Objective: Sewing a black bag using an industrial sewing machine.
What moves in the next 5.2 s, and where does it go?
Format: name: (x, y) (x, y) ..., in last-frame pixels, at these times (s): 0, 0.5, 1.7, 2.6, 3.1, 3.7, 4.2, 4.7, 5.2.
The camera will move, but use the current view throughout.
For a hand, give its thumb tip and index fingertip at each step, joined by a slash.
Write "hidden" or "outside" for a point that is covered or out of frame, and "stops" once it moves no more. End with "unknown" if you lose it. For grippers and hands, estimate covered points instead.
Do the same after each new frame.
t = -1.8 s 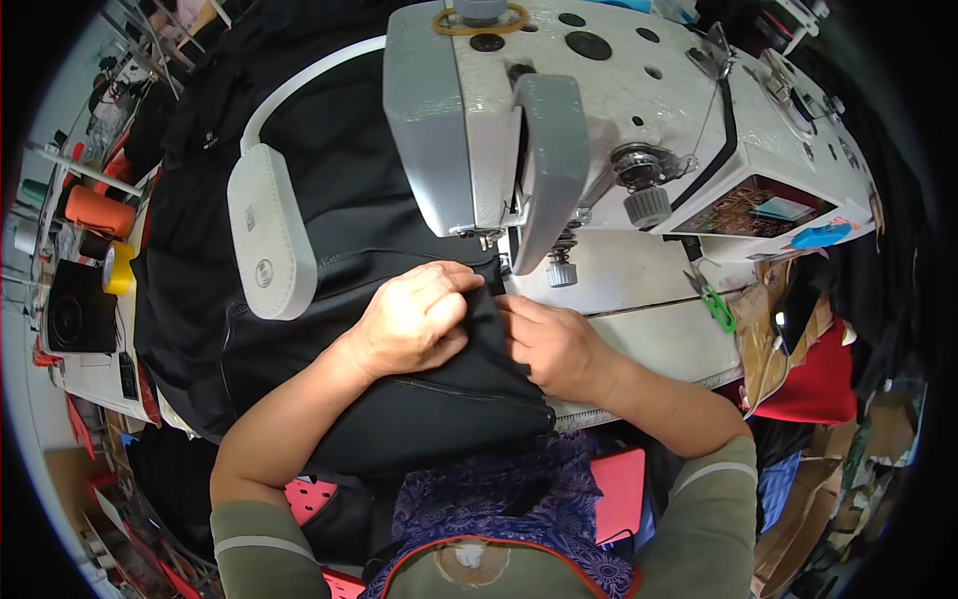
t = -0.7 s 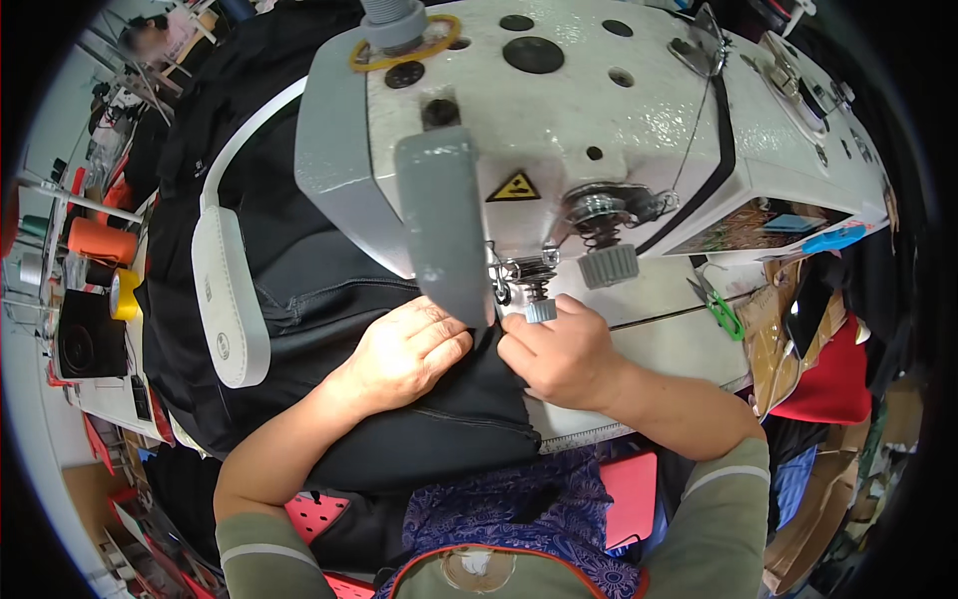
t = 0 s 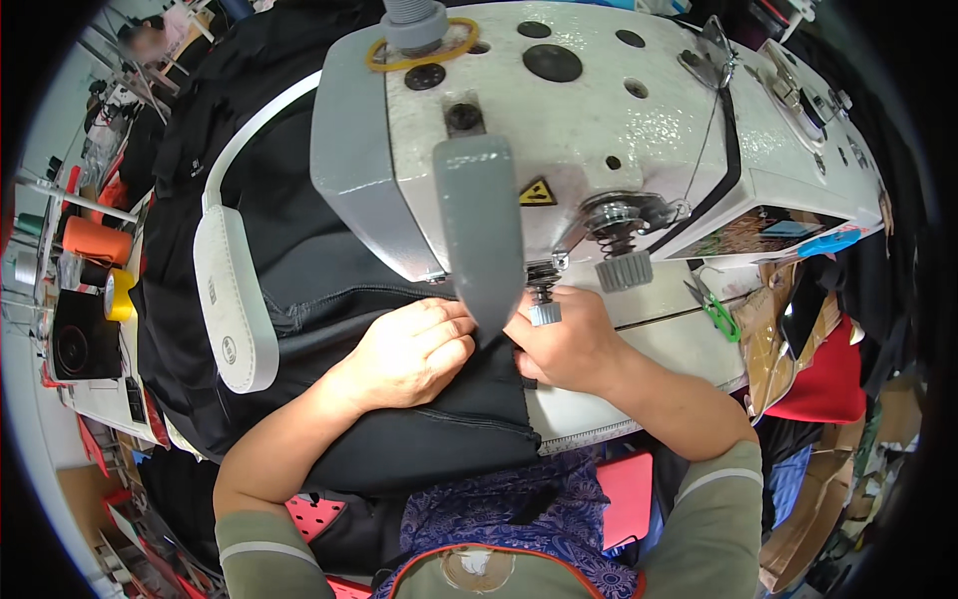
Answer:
black fabric bag: (341, 329) (337, 322) (337, 392) (295, 294) (277, 337) (301, 297) (323, 328) (301, 356) (306, 376)
left hand: (453, 355)/(467, 346) (464, 353)/(472, 305) (437, 341)/(430, 279) (347, 417)/(332, 345) (379, 343)/(376, 332) (333, 366)/(343, 352) (268, 349)/(267, 301) (175, 352)/(186, 313) (418, 392)/(450, 358)
right hand: (517, 341)/(507, 312) (531, 342)/(494, 299) (517, 348)/(493, 304) (411, 498)/(388, 473) (328, 476)/(333, 462) (445, 462)/(450, 430) (447, 470)/(458, 471) (390, 459)/(360, 429) (388, 460)/(375, 435)

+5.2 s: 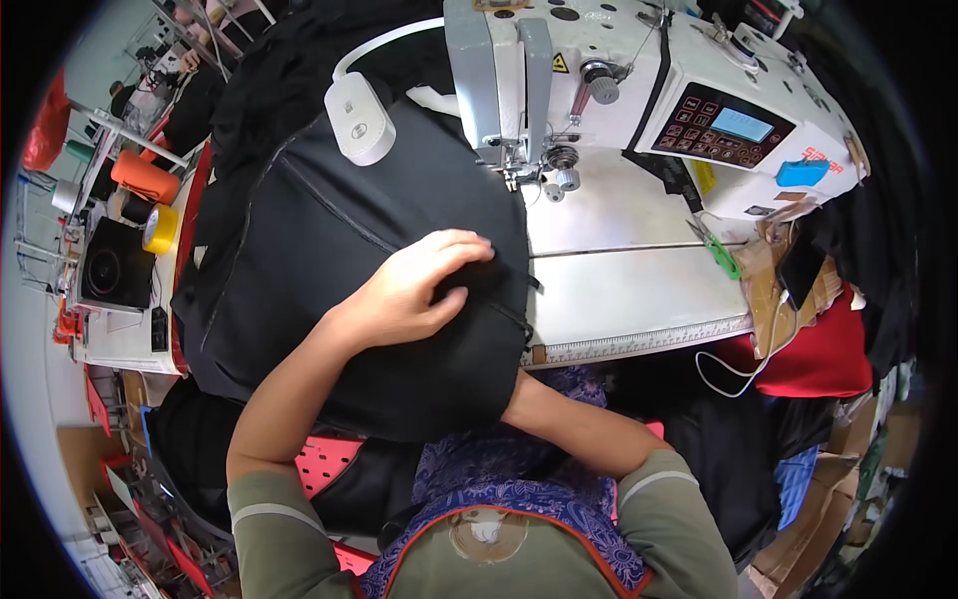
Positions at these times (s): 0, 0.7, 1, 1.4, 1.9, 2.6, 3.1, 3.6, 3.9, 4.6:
black fabric bag: (356, 270) (367, 255) (373, 252) (379, 247) (374, 246) (373, 266) (364, 284) (362, 290) (358, 291) (352, 306)
left hand: (456, 293)/(488, 258) (466, 281)/(493, 245) (464, 274)/(483, 266) (475, 272)/(479, 267) (475, 256)/(483, 247) (408, 398)/(408, 370) (400, 410)/(415, 389) (416, 399)/(429, 386) (416, 398)/(428, 387) (426, 425)/(433, 411)
right hand: (417, 367)/(409, 338) (512, 355)/(520, 347) (507, 362)/(519, 358) (515, 354)/(529, 352) (519, 333)/(531, 328) (426, 416)/(411, 406) (456, 410)/(452, 391) (464, 415)/(458, 402) (463, 414)/(458, 400) (483, 408)/(469, 401)

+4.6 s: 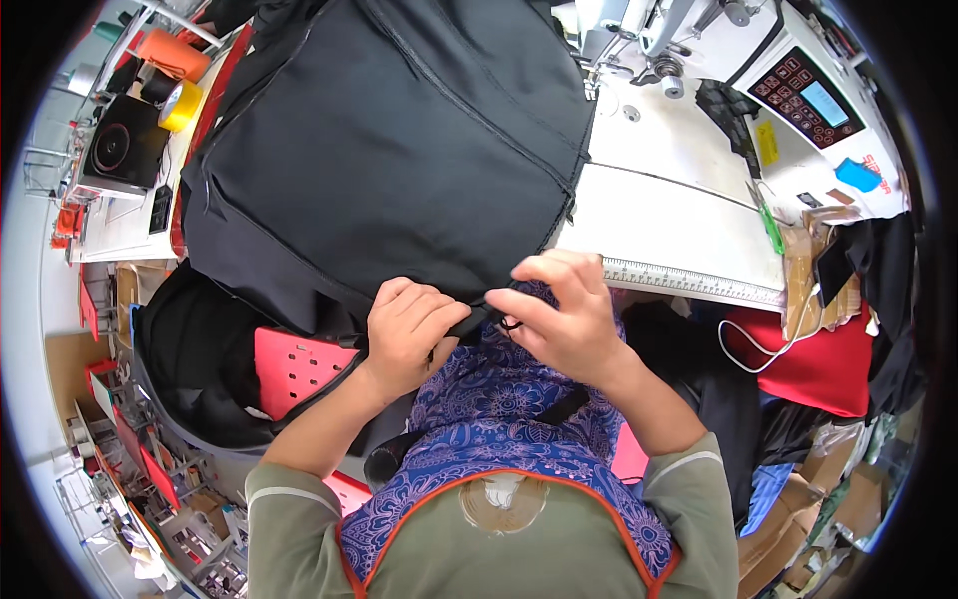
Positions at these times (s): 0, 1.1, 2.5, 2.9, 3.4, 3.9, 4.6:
black fabric bag: (392, 177) (390, 175) (373, 156) (370, 147) (371, 150) (369, 150) (389, 151)
left hand: (448, 327)/(461, 310) (450, 299)/(467, 271) (478, 222)/(465, 192) (468, 205)/(468, 203) (467, 230)/(477, 228) (466, 233)/(480, 235) (483, 293)/(484, 265)
right hand: (516, 316)/(508, 301) (511, 322)/(503, 308) (498, 253)/(492, 243) (493, 253)/(483, 240) (502, 247)/(501, 243) (498, 252)/(501, 245) (519, 307)/(504, 284)

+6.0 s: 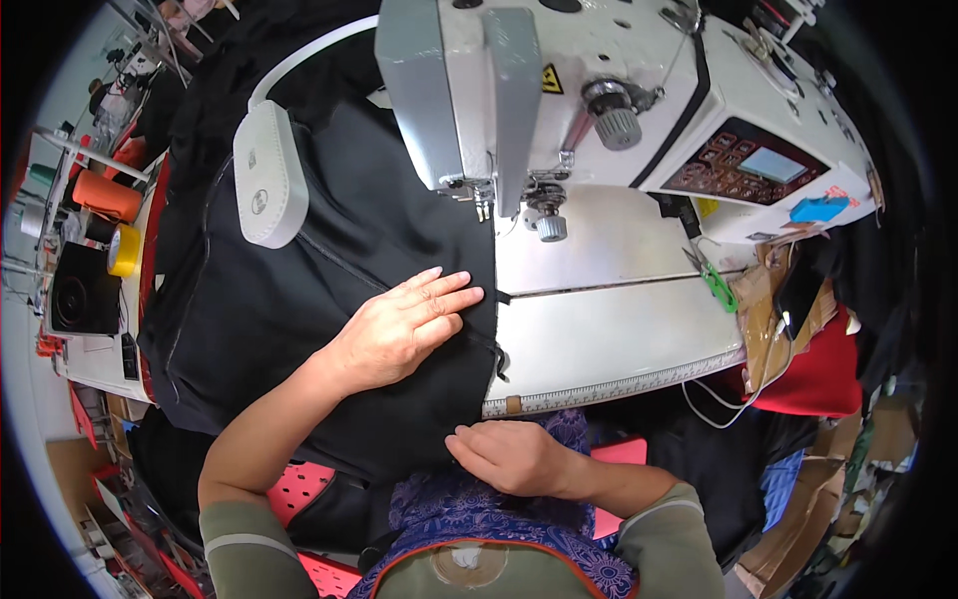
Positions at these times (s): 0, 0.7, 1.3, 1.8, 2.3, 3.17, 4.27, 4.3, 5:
black fabric bag: (341, 299) (339, 292) (341, 289) (342, 276) (332, 270) (327, 279) (335, 263) (335, 264) (325, 272)
left hand: (444, 333)/(449, 320) (452, 341)/(469, 319) (454, 322)/(459, 319) (464, 293)/(471, 286) (455, 276)/(469, 248) (419, 309)/(422, 314) (443, 310)/(461, 290) (442, 328)/(466, 305) (443, 332)/(469, 298)
right hand: (474, 457)/(456, 440) (479, 459)/(463, 439) (481, 455)/(463, 437) (491, 434)/(477, 414) (499, 394)/(485, 376) (490, 391)/(481, 374) (499, 340)/(490, 322) (501, 339)/(492, 322) (491, 338)/(486, 322)

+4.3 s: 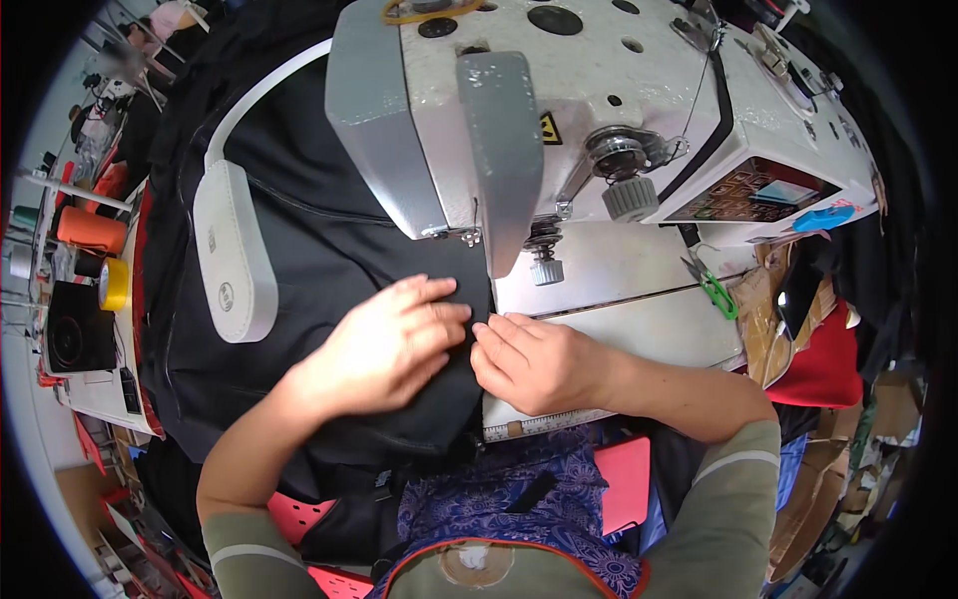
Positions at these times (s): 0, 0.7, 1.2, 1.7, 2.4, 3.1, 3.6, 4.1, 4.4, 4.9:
black fabric bag: (322, 299) (312, 310) (321, 305) (316, 302) (350, 332) (261, 307) (352, 337) (318, 337) (302, 328) (312, 323)
left hand: (437, 357)/(459, 332) (438, 359)/(462, 326) (452, 355)/(473, 329) (450, 310)/(469, 283) (330, 299)/(341, 283) (361, 315)/(370, 285) (331, 302)/(327, 283) (462, 407)/(472, 391) (404, 360)/(419, 333) (425, 350)/(446, 314)
right hand: (497, 364)/(487, 347) (487, 363)/(481, 348) (504, 357)/(494, 342) (500, 311)/(498, 301) (471, 391)/(459, 373) (367, 359)/(342, 340) (424, 442)/(382, 405) (470, 355)/(468, 312) (474, 383)/(476, 341) (477, 381)/(483, 349)

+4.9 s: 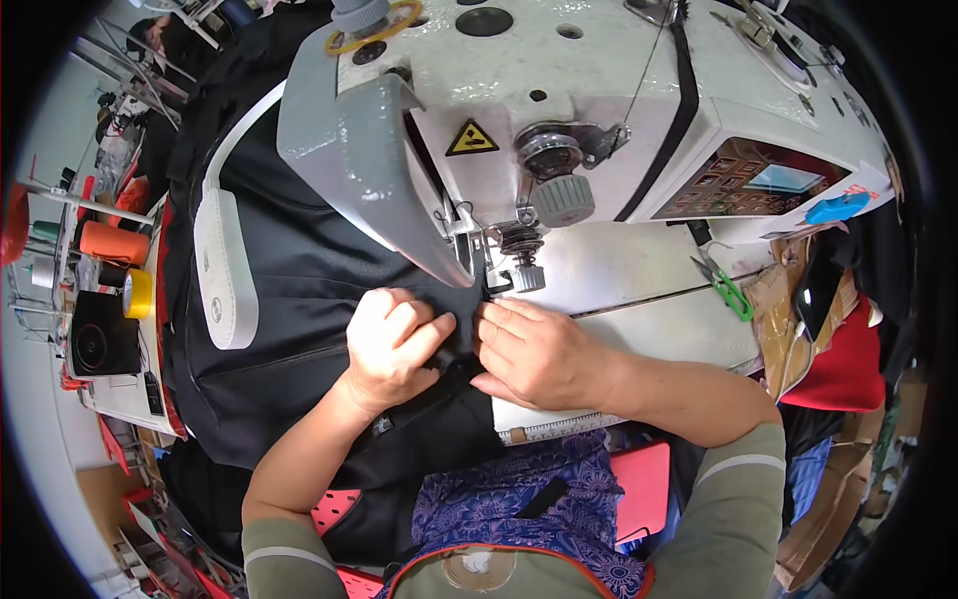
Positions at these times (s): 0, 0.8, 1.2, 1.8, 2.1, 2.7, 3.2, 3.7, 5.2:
black fabric bag: (322, 329) (325, 330) (323, 326) (319, 351) (319, 342) (323, 336) (325, 338) (315, 356) (313, 353)
left hand: (432, 355)/(449, 319) (429, 345)/(457, 317) (439, 335)/(461, 316) (421, 339)/(444, 316) (432, 339)/(452, 317) (433, 348)/(438, 329) (432, 331)/(458, 308) (417, 331)/(457, 303) (430, 330)/(465, 308)
right hand: (484, 386)/(489, 354) (483, 381)/(484, 332) (480, 375)/(482, 321) (478, 381)/(480, 331) (484, 381)/(483, 328) (494, 359)/(489, 315) (487, 355)/(481, 300) (482, 359)/(488, 324) (489, 358)/(490, 312)

